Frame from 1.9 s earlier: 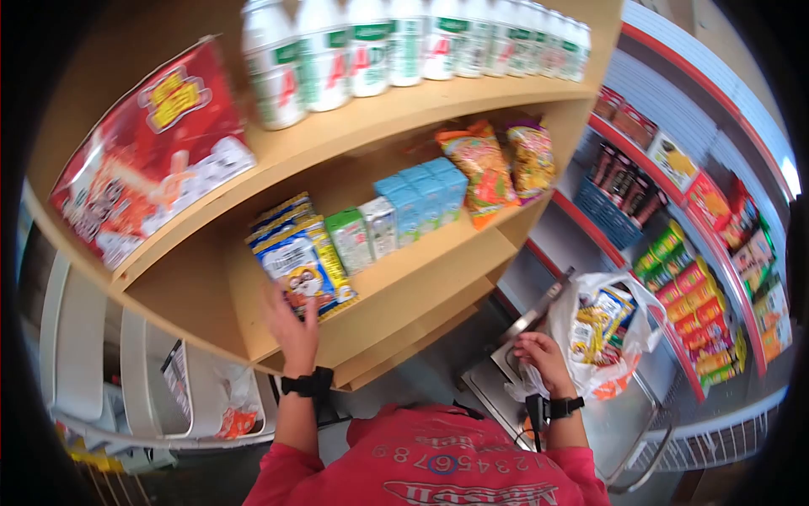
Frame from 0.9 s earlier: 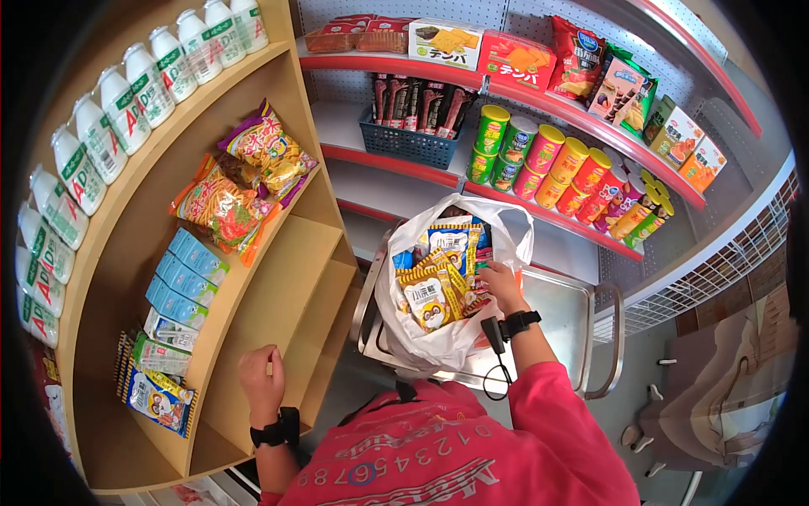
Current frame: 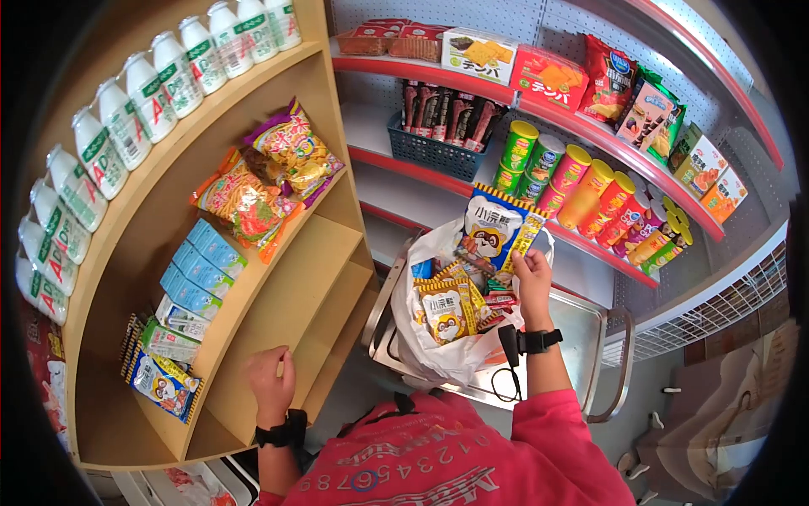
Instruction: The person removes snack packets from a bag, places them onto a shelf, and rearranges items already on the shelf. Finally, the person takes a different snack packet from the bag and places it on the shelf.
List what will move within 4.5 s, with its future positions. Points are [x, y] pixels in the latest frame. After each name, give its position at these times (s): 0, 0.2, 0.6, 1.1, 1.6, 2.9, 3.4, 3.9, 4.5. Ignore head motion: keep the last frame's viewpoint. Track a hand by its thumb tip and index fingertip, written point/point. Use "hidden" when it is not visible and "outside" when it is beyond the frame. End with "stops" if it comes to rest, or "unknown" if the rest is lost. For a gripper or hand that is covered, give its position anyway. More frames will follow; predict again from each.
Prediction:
blue raccoon noodle snack packet: [497, 233] [416, 259] [283, 357] [173, 396] [161, 386] [166, 379] [166, 375] [165, 375] [154, 379]
left hand: [287, 355]/[286, 353] [300, 358]/[291, 347] [290, 383]/[280, 365] [184, 420]/[173, 411] [170, 409]/[162, 409] [174, 404]/[149, 402] [174, 400]/[150, 401] [173, 402]/[147, 402] [177, 399]/[167, 392]
right hand: [511, 254]/[514, 254] [446, 277]/[451, 281] [313, 356]/[307, 347] [317, 351]/[316, 346] [314, 352]/[313, 348] [325, 347]/[323, 343] [327, 348]/[325, 344] [330, 348]/[328, 343] [358, 345]/[356, 340]

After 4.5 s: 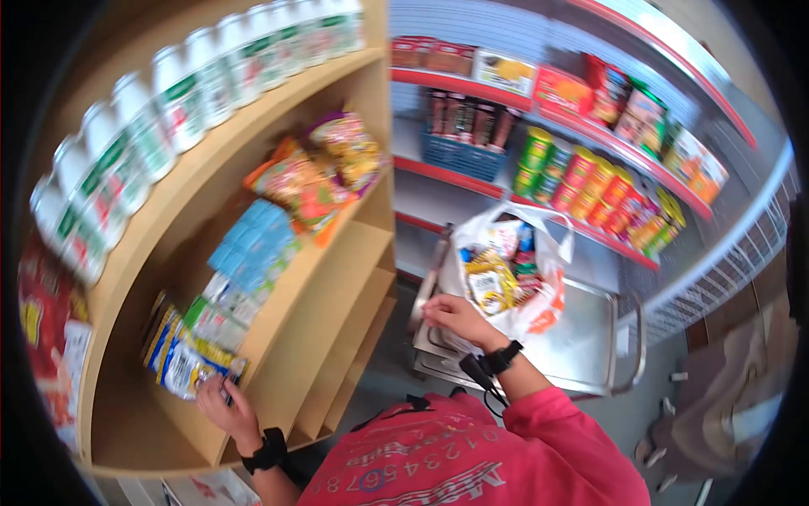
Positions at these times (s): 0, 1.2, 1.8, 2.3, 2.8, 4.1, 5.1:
yellow-brown raccoon noodle snack packet: [488, 288] [483, 293] [510, 237] [403, 318] [252, 396] [182, 416] [177, 411]
left hand: [226, 386]/[215, 377] [393, 322]/[393, 320] [449, 303]/[436, 293] [397, 358]/[382, 353] [261, 434]/[244, 424] [210, 426]/[192, 423] [231, 406]/[196, 390]
right hand: [428, 312]/[424, 310] [498, 293]/[506, 285] [532, 236]/[529, 229] [428, 341]/[413, 324] [361, 388]/[350, 379] unknown

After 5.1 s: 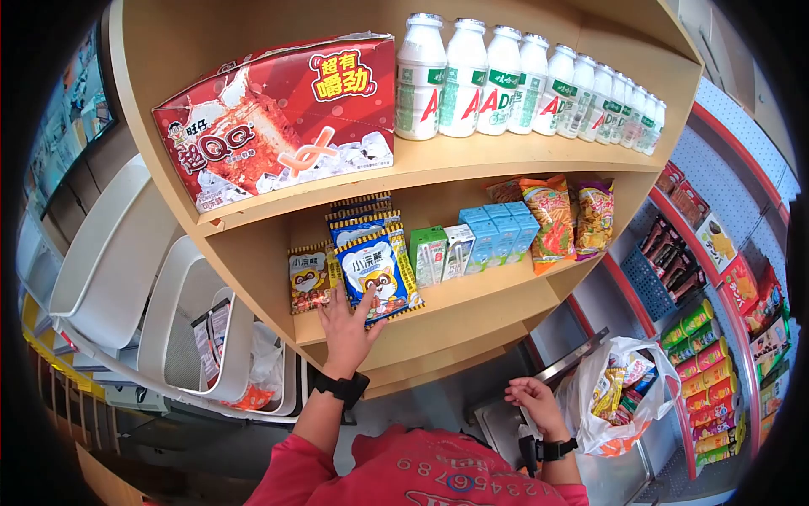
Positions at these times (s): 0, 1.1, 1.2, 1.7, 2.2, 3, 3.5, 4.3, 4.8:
yellow-brown raccoon noodle snack packet: [604, 397] [604, 397] [604, 397] [604, 397] [592, 392] [628, 353] [519, 353] [312, 284] [313, 282]
left hand: [383, 322]/[371, 286] [382, 324]/[369, 290] [384, 321]/[372, 291] [510, 341]/[511, 340] [527, 344]/[527, 343] [536, 356]/[538, 351] [489, 378]/[481, 357] [318, 305]/[282, 285] [328, 311]/[313, 287]

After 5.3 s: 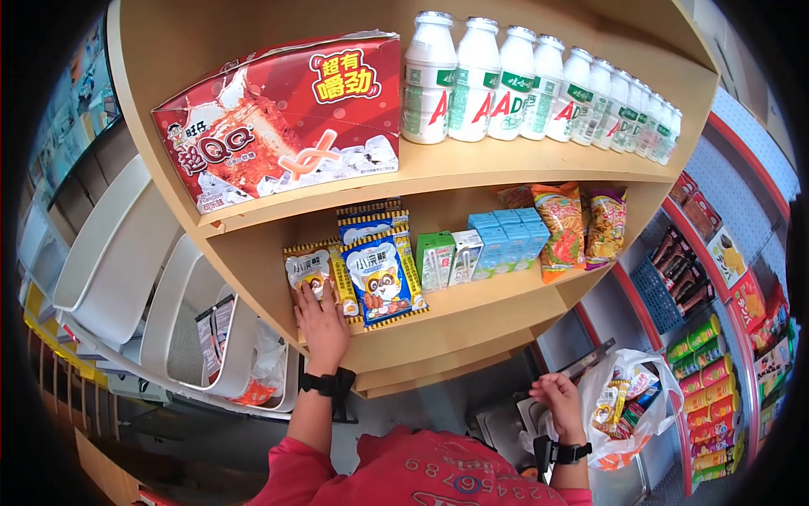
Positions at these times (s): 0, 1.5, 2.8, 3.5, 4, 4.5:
yellow-brown raccoon noodle snack packet: [609, 405] [609, 405] [593, 361] [315, 295] stops
left hand: [337, 309]/[325, 284] [449, 322]/[451, 301] [546, 385]/[547, 361] [313, 331]/[283, 313] [316, 324]/[301, 298] [328, 324]/[312, 298]
right hand: [546, 382]/[542, 380] [623, 405]/[626, 404] [613, 373]/[613, 372] [553, 387]/[547, 388] [534, 394]/[529, 393] unknown

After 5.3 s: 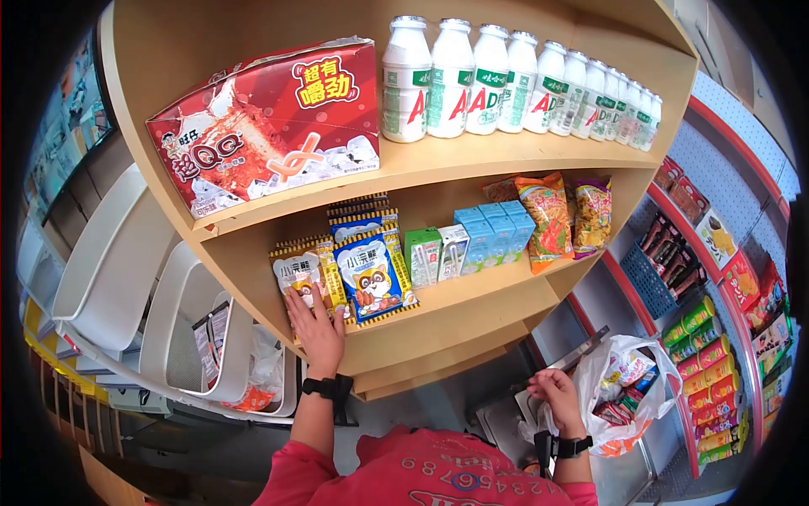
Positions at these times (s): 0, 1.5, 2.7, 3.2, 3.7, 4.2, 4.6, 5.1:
right hand: [542, 378]/[537, 376] [564, 386]/[559, 385] [577, 390]/[572, 389] [621, 418]/[619, 416] [633, 418]/[635, 415] [620, 392]/[625, 384] [631, 378]/[650, 360] [641, 385]/[642, 387]

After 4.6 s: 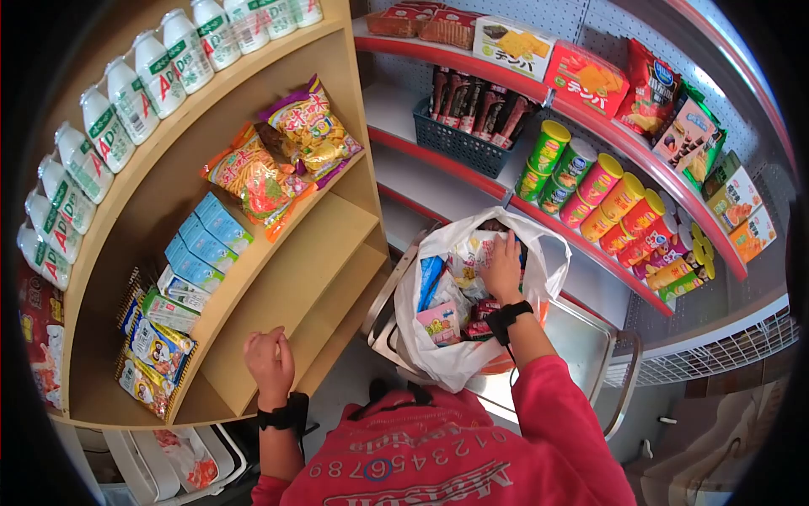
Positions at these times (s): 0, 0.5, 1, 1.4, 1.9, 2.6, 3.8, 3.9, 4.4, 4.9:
white puffy potato snack bag: [478, 254] [470, 266] [486, 267] [358, 309] [354, 311] [357, 295] [350, 328] [350, 318] [344, 284] [340, 301]
left hand: [278, 336]/[281, 331] [264, 331]/[264, 326] [283, 320]/[280, 309] [348, 339]/[323, 287] [342, 341]/[324, 290] [327, 329]/[318, 294] [321, 346]/[320, 305] [318, 337]/[301, 290] [332, 321]/[331, 302] [322, 324]/[320, 307]
right hand: [484, 269]/[499, 237] [495, 279]/[500, 278] [530, 246]/[533, 248] [367, 294]/[370, 290] [359, 316]/[365, 289] [401, 301]/[413, 260] [368, 335]/[363, 309] [373, 324]/[373, 301] [378, 298]/[375, 297] [365, 322]/[366, 316]

